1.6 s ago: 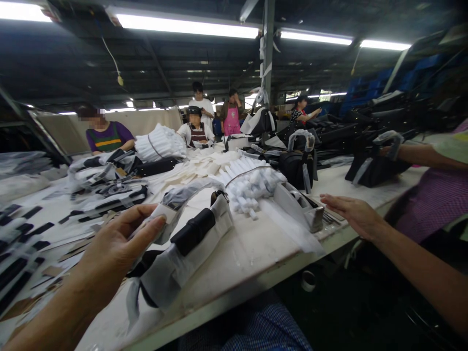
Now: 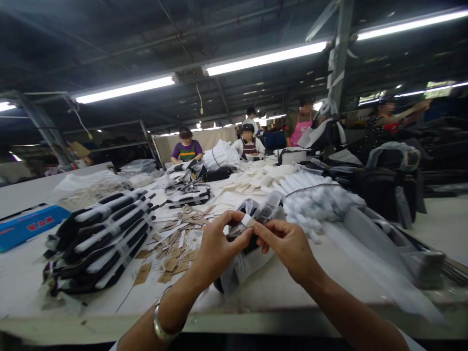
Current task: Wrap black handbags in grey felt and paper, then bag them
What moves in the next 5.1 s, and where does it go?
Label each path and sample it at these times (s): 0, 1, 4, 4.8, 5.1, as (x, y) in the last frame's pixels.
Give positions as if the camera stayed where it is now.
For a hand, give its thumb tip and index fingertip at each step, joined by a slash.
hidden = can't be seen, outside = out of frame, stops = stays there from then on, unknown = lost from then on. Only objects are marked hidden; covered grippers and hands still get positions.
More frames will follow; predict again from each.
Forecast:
black handbag wrapped in white paper: (247, 252) (257, 254) (267, 250) (272, 252) (272, 252)
brown hang tag with string: hidden hidden hidden (249, 223) (278, 229)
left hand: (248, 229)/(247, 224) (262, 232)/(251, 215) (184, 190)/(181, 195) (230, 166)/(227, 172) (249, 188)/(252, 195)
right hand: (254, 225)/(255, 236) (271, 225)/(265, 206) (270, 214)/(264, 208) (248, 197)/(241, 205) (258, 202)/(251, 205)

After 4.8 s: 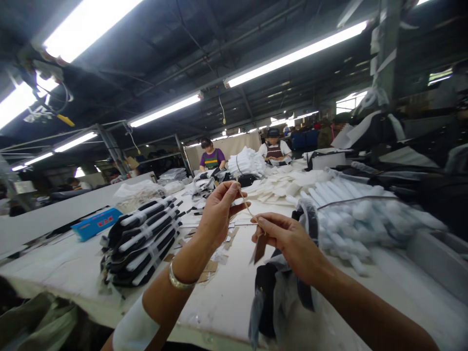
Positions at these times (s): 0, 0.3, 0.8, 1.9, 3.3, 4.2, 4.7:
black handbag wrapped in white paper: (284, 292) (284, 292) (284, 292) (284, 285) (282, 283) (282, 279) (281, 285)
brown hang tag with string: (260, 248) (295, 260) (316, 292) (311, 315) (276, 258) (251, 265) (268, 304)
left hand: (240, 183)/(239, 188) (259, 207)/(267, 213) (281, 243)/(279, 240) (286, 272)/(291, 264) (272, 250)/(274, 244) (239, 266)/(242, 248) (248, 331)/(237, 302)
right hand: (258, 218)/(252, 225) (272, 224)/(264, 225) (280, 255)/(278, 256) (295, 268)/(288, 258) (282, 256)/(275, 249) (276, 271)/(264, 251) (277, 268)/(263, 256)

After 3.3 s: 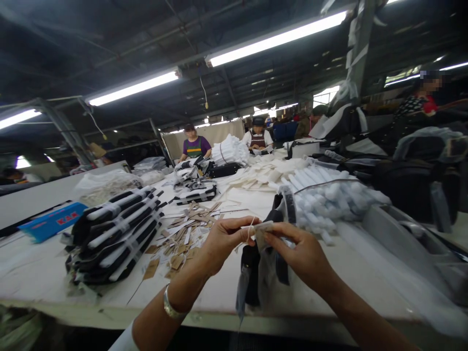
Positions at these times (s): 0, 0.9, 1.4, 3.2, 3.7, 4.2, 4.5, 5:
black handbag wrapped in white paper: (267, 258) (266, 256) (265, 260) (202, 190) (194, 185) stops
brown hang tag with string: (262, 237) (240, 245) (254, 279) hidden hidden hidden hidden hidden
black handbag with gold clasp: (420, 185) (420, 185) (420, 185) (420, 185) (420, 185) (413, 181) (440, 141) (324, 216)
left hand: (259, 230)/(260, 225) (228, 247)/(231, 229) (236, 304)/(225, 281) (198, 182)/(196, 180) unknown
right hand: (267, 235)/(261, 229) (262, 249)/(251, 232) (262, 247)/(249, 236) unknown

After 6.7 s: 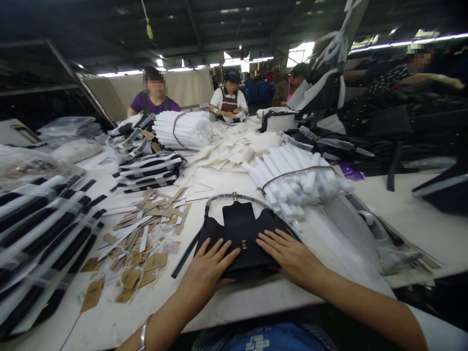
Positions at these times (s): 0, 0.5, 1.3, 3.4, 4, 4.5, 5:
black handbag with gold clasp: (245, 244) (240, 240) (240, 246) hidden hidden (240, 246) (234, 251)
white wrapping sheet: hidden hidden hidden (218, 175) (210, 177) (210, 164) (244, 237)
left hand: (231, 279)/(239, 250) (228, 263)/(243, 246) (237, 286)/(250, 268) unknown
right hand: (270, 266)/(257, 243) (262, 255)/(245, 240) (252, 263)/(242, 247) (234, 173)/(231, 171) (226, 181)/(223, 178) (231, 172)/(224, 169) (255, 260)/(239, 252)

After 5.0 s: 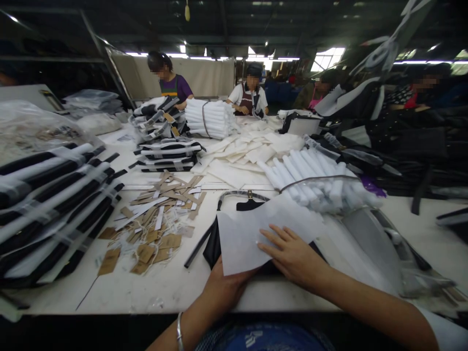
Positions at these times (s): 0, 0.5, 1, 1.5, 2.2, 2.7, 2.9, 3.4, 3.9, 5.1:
white wrapping sheet: (263, 232) (258, 240) (257, 238) (259, 239) stops
left hand: (243, 273)/(263, 260) (247, 278)/(261, 261) (248, 277)/(262, 261) (253, 293)/(264, 279) (256, 257)/(256, 235) (255, 257)/(255, 235) (255, 257)/(256, 237) (256, 257)/(256, 238) (256, 257)/(259, 246) (256, 260)/(261, 246)
right hand: (273, 257)/(257, 246) (257, 269)/(251, 248) (259, 254)/(248, 240) (259, 255)/(248, 238) (263, 253)/(258, 243) (264, 255)/(258, 247) (264, 255)/(258, 245) (264, 255)/(258, 249) (267, 252)/(257, 246) (263, 254)/(253, 237)

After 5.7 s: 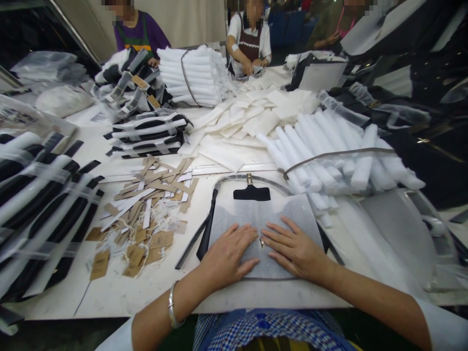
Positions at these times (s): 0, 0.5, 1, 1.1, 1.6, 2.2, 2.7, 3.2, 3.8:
white wrapping sheet: (262, 235) (261, 234) (259, 227) (259, 227) (263, 255) (262, 239) (260, 229) (260, 231) (260, 236)
left hand: (257, 262)/(259, 235) (253, 261)/(256, 231) (249, 249)/(253, 224) (249, 248)/(253, 223) (249, 279)/(254, 246) (246, 250)/(249, 231) (244, 224)/(240, 215) (238, 225)/(239, 219) (242, 220)/(241, 214)
right hand: (273, 252)/(261, 240) (269, 251)/(256, 231) (267, 234)/(255, 216) (267, 233)/(255, 215) (276, 275)/(263, 243) (272, 261)/(266, 231) (280, 223)/(277, 219) (287, 225)/(284, 226) (275, 216)/(272, 216)

